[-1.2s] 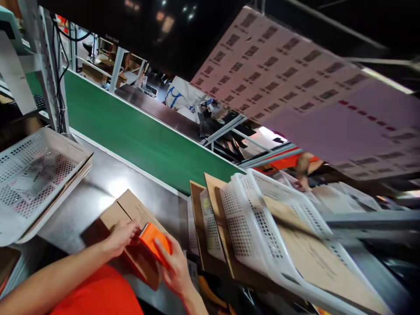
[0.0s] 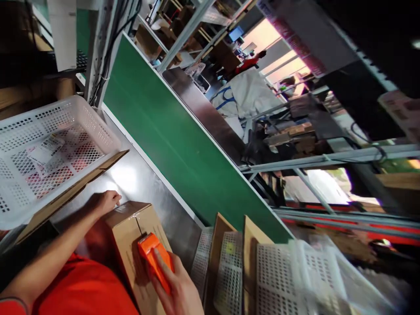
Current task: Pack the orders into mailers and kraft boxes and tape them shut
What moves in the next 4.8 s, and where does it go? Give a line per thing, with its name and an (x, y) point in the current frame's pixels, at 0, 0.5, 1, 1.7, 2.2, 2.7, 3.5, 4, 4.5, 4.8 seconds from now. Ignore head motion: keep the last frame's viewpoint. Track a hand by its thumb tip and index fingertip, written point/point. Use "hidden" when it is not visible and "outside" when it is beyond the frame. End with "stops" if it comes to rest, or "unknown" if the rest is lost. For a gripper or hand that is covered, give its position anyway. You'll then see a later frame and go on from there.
small printed kraft box: (136, 249) (147, 260) (159, 274) (146, 250) (139, 242) (131, 255) (151, 301) (151, 301) (147, 309) (147, 274)
orange tape dispenser: (155, 260) (150, 252) outside (158, 297) (162, 296) outside outside (146, 314) outside outside
right hand: (157, 275)/(151, 250) (151, 270)/(148, 242) outside outside/(156, 292) (164, 314)/(160, 290) outside outside outside/(153, 300) outside/(153, 305) outside/(152, 304)

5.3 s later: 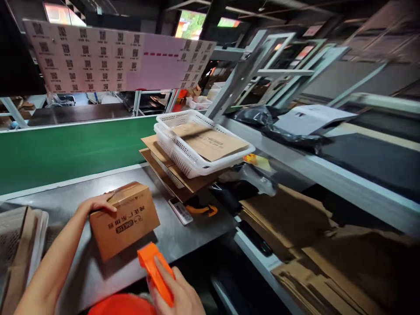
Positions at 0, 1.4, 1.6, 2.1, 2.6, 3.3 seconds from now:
small printed kraft box: (125, 220) (121, 179) (121, 184) (122, 184) (124, 187) (129, 189)
orange tape dispenser: (156, 273) hidden (179, 191) (179, 244) (188, 239) (178, 260)
left hand: (115, 209)/(117, 197) (124, 196)/(117, 182) (125, 201)/(119, 184) (124, 202)/(119, 184) (123, 202)/(119, 185) (140, 198)/(141, 205)

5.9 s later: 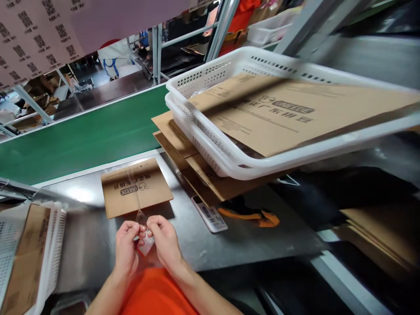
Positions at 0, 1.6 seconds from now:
left hand: (140, 223)/(136, 230) (151, 288)/(151, 273)
right hand: (147, 223)/(151, 227) (151, 261)/(154, 257)

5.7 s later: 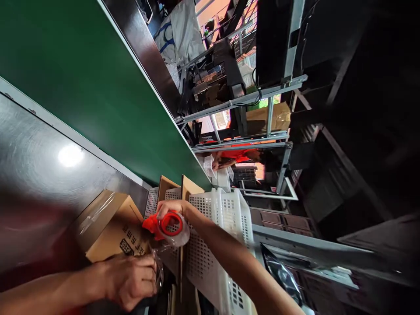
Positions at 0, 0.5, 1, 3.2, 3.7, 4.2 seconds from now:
orange tape dispenser: hidden (187, 248) outside outside hidden hidden
crumpled strip of clear tape: (158, 261) (167, 291) outside hidden outside outside
left hand: (147, 294)/(149, 294) outside unknown

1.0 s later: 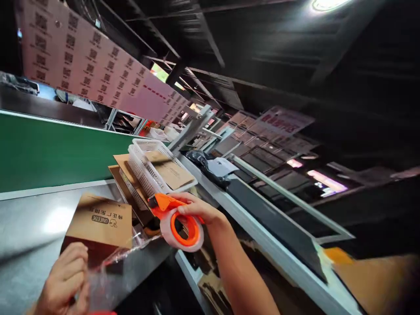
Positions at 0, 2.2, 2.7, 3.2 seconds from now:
orange tape dispenser: (178, 224) outside outside hidden
crumpled strip of clear tape: (118, 255) (135, 172) (147, 240) (157, 297)
left hand: (85, 267)/(85, 288) (137, 93)/(141, 109) unknown
right hand: (176, 212)/(160, 204) outside unknown

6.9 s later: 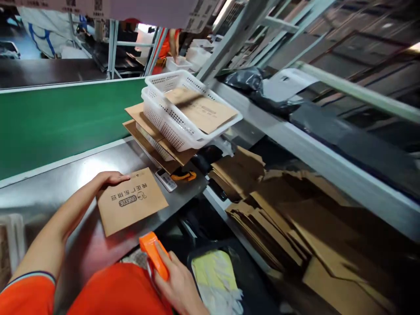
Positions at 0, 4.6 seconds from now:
small printed kraft box: (131, 201) (130, 214)
orange tape dispenser: (154, 255) (192, 208)
right hand: (159, 264)/(153, 241) (128, 241)/(116, 225)

